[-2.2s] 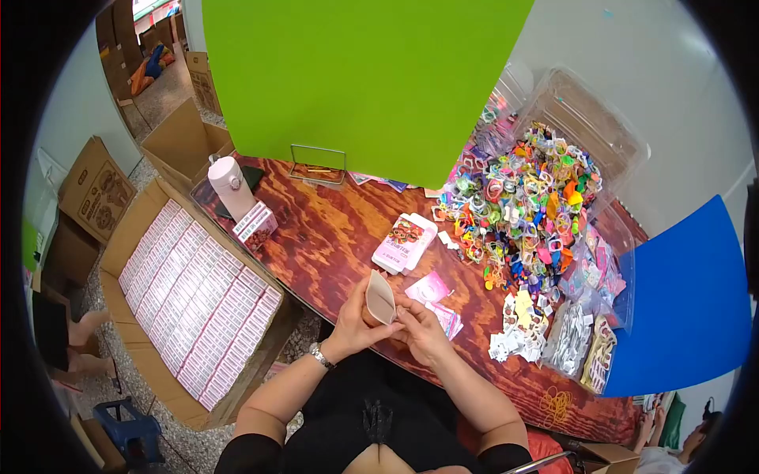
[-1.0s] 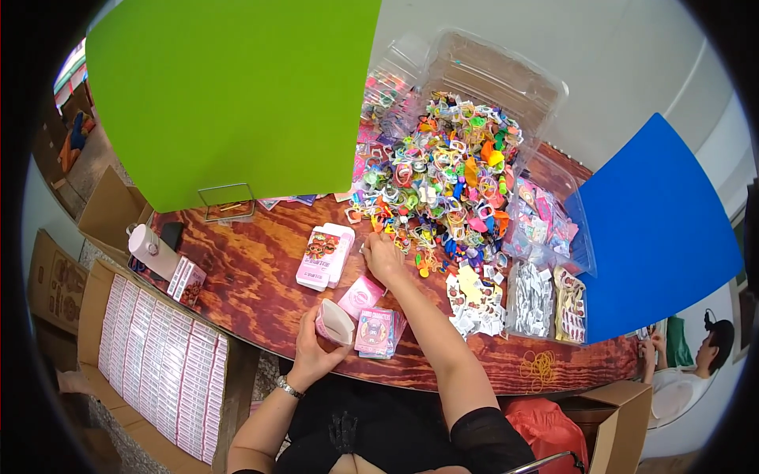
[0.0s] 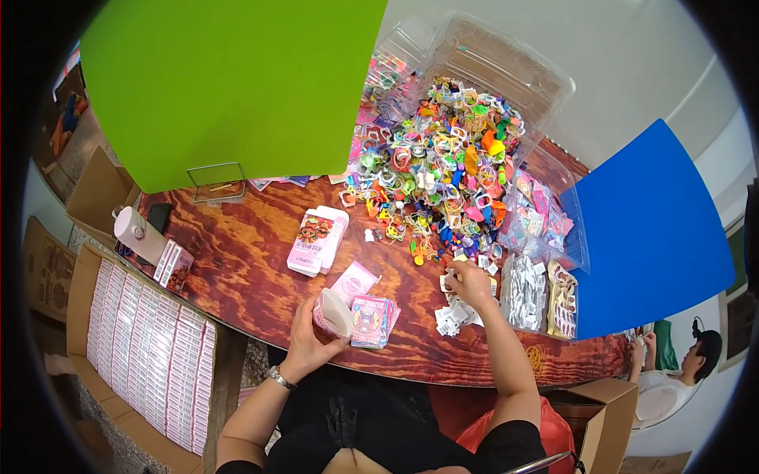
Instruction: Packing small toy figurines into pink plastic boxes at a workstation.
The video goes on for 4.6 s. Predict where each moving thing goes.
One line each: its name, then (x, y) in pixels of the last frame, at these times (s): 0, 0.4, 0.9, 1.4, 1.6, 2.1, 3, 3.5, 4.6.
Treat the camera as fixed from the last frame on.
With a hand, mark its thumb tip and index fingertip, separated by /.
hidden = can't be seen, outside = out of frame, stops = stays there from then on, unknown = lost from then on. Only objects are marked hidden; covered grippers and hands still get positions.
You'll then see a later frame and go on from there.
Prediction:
pink printed carton: (332, 315) (332, 314) (348, 311) (346, 314) (326, 308) (329, 301) (355, 306) (360, 309) (357, 315)
small white ring trinket: (447, 282) (448, 281) (437, 277) (400, 285) (383, 288) (367, 267) (375, 272) hidden (367, 272)
small picture sticker: (460, 260) (459, 259) (449, 264) (365, 308) hidden hidden hidden hidden hidden
left hand: (346, 337)/(319, 295) (347, 338)/(320, 294) (355, 330)/(331, 293) (354, 328)/(329, 300) (337, 324)/(311, 298) (340, 322)/(313, 289) (359, 336)/(336, 290) (363, 337)/(341, 296) (368, 350)/(336, 296)
right hand: (449, 276)/(452, 272) (453, 273)/(455, 267) (441, 273)/(443, 270) (373, 307)/(371, 297) (387, 285)/(387, 271) (356, 276)/(371, 266) (368, 278)/(374, 273) (360, 283)/(365, 278) (355, 279)/(364, 269)

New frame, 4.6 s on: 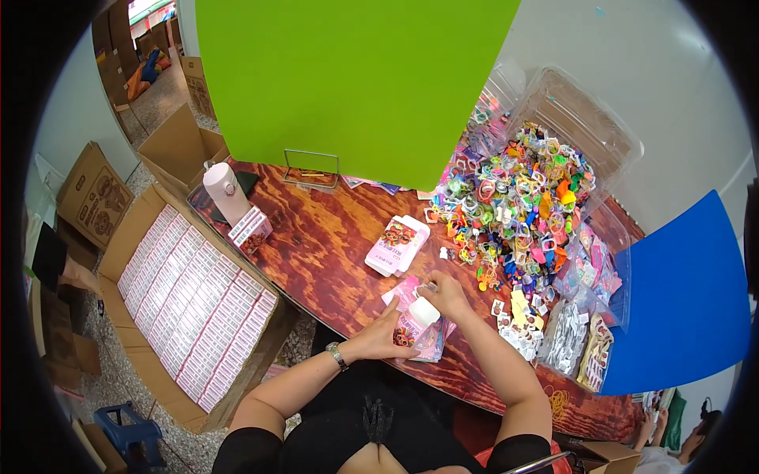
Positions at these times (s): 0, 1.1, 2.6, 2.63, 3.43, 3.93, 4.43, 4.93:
pink printed carton: (415, 322) (396, 307) (397, 313) (399, 312) (398, 306) (407, 320) (425, 321) (429, 337)
flat pink packet: (403, 292) (404, 300) (398, 310) (400, 310) (400, 301) (406, 318) (422, 318) hidden
small yellow toy: hidden hidden (471, 256) (472, 258) (407, 299) hidden hidden hidden
left hand: (417, 356)/(399, 301) (402, 326)/(385, 293) (404, 335)/(385, 294) (406, 334)/(387, 293) (408, 325)/(391, 283) (414, 348)/(398, 303) (427, 344)/(417, 303) (426, 353)/(417, 320)
right hand: (420, 290)/(429, 284) (423, 305)/(427, 299) (475, 255)/(476, 251) (477, 256)/(477, 252) (418, 297)/(414, 283) (426, 349)/(431, 324) (437, 345)/(449, 322) (432, 354)/(439, 341)

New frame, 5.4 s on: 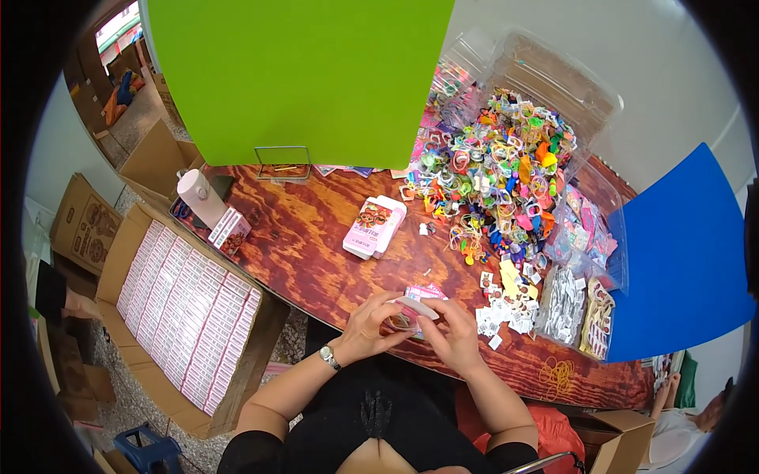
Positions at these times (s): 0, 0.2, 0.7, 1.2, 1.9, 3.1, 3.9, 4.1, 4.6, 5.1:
pink printed carton: (408, 313) (400, 312) (399, 312) (396, 311) (372, 306) (237, 238) stops
pink printed carton: (372, 225) (372, 225) (372, 225) (372, 225) (372, 225) (362, 242) (345, 273) (355, 283) (354, 289) (341, 283)
left hand: (408, 333)/(399, 304) (408, 330)/(394, 296) (407, 330)/(391, 281) (405, 329)/(376, 278) (390, 320)/(358, 267) (289, 246)/(270, 224) (364, 288)/(328, 257) (363, 296)/(338, 264) (367, 302)/(348, 271) (356, 299)/(316, 261)
right hand: (420, 320)/(422, 305) (418, 321)/(416, 308) (414, 316)/(411, 301) (415, 315)/(416, 303) (382, 307)/(378, 282) (368, 270)/(364, 251) (359, 288)/(361, 271) (362, 298)/(361, 282) (367, 282)/(361, 273) (353, 286)/(348, 280)

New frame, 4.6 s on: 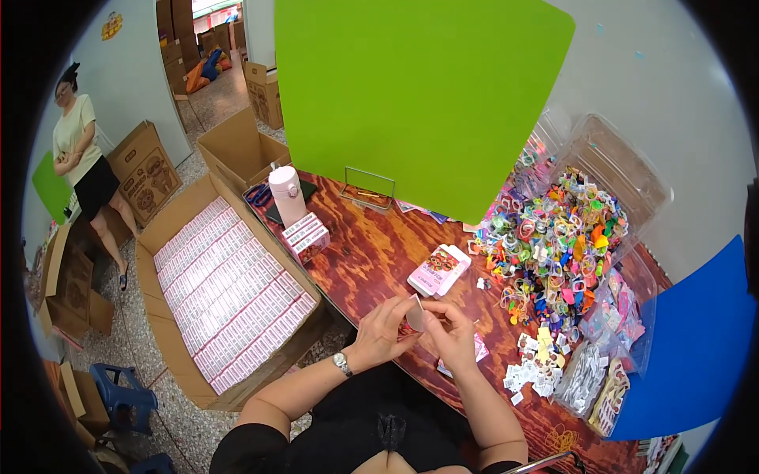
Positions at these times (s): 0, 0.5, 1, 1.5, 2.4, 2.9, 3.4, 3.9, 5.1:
pink printed carton: (413, 316) (402, 309) (354, 330) (337, 344) (325, 349) (332, 352) (334, 351) (335, 354) (329, 360)
left hand: (418, 332)/(413, 300) (408, 327)/(386, 283) (371, 341)/(330, 303) (349, 352)/(331, 317) (337, 357)/(313, 333) (343, 359)/(320, 333) (346, 361)/(323, 335) (346, 361)/(323, 337) (344, 368)/(317, 341)
right hand: (427, 313)/(423, 305) (412, 314)/(410, 308) (346, 323)/(341, 309) (345, 351)/(339, 332) outside outside (254, 466)/(255, 467) (252, 460)/(254, 465) (92, 362)/(67, 316)

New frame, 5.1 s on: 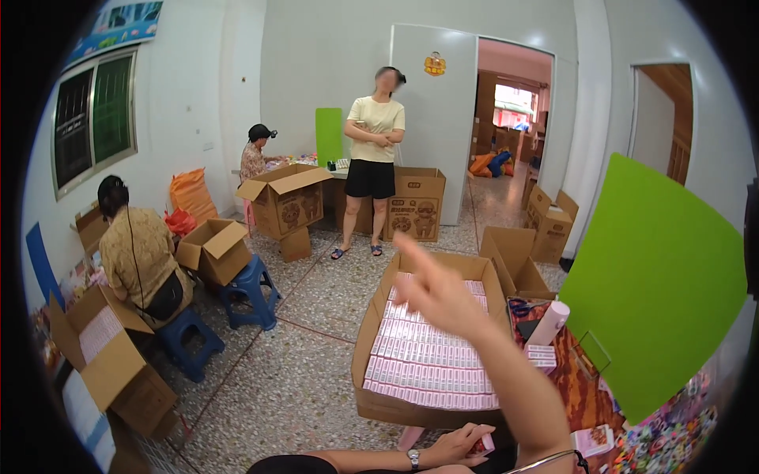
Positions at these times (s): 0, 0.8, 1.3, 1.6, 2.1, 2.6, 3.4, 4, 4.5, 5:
pink printed carton: (483, 444) (495, 435) (511, 411) (505, 413) (498, 416) (500, 422) (505, 430) (509, 429) (523, 416) (500, 424)
left hand: (484, 457)/(491, 428) (480, 443)/(491, 417) (508, 422)/(516, 389) (504, 425)/(515, 394) (498, 428)/(508, 392) (498, 432)/(511, 393) (502, 438)/(519, 400) (496, 438)/(511, 398) (500, 438)/(512, 396) (501, 449)/(510, 397)
right hand: (395, 291)/(396, 247) (420, 445)/(413, 419) (517, 423)/(526, 408) (508, 424)/(515, 409) (500, 424)/(507, 410) (500, 429)/(508, 414) (502, 436)/(513, 420) (503, 436)/(516, 421) (537, 426)/(545, 414) (507, 427)/(498, 418)

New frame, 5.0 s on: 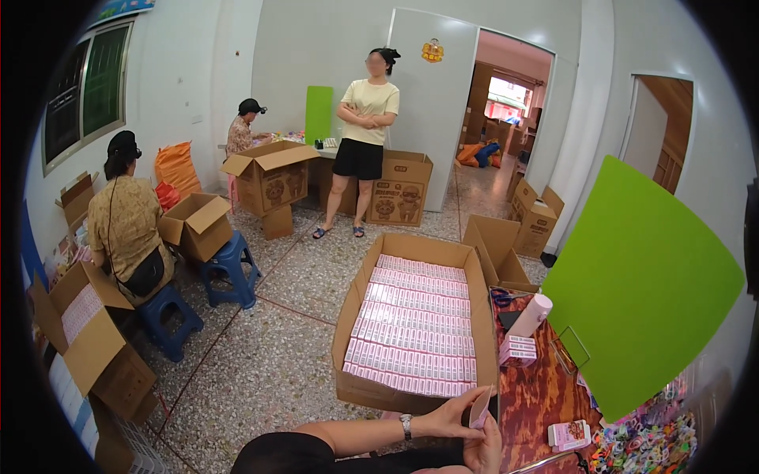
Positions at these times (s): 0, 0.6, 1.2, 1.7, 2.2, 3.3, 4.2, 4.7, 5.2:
pink printed carton: (480, 410) (454, 375) (489, 411) (495, 411) (513, 430) (512, 453) (530, 460) (535, 461) (528, 453)
translucent orange ring toy: hidden hidden hidden hidden (602, 464) outside outside (581, 458) (573, 456)
left hand: (483, 435)/(491, 383) (466, 393)/(460, 340) (495, 438)/(487, 400) (495, 434)/(495, 401) (507, 446)/(514, 420) (503, 473)/(515, 443) outside/(534, 450) outside/(534, 450) (517, 468)/(531, 439)
right hand: (487, 413)/(478, 403) (478, 410)/(467, 402) (494, 424)/(480, 410) (519, 426)/(511, 413) (511, 434)/(525, 430) outside outside (584, 461)/(585, 451) (574, 463)/(576, 454)

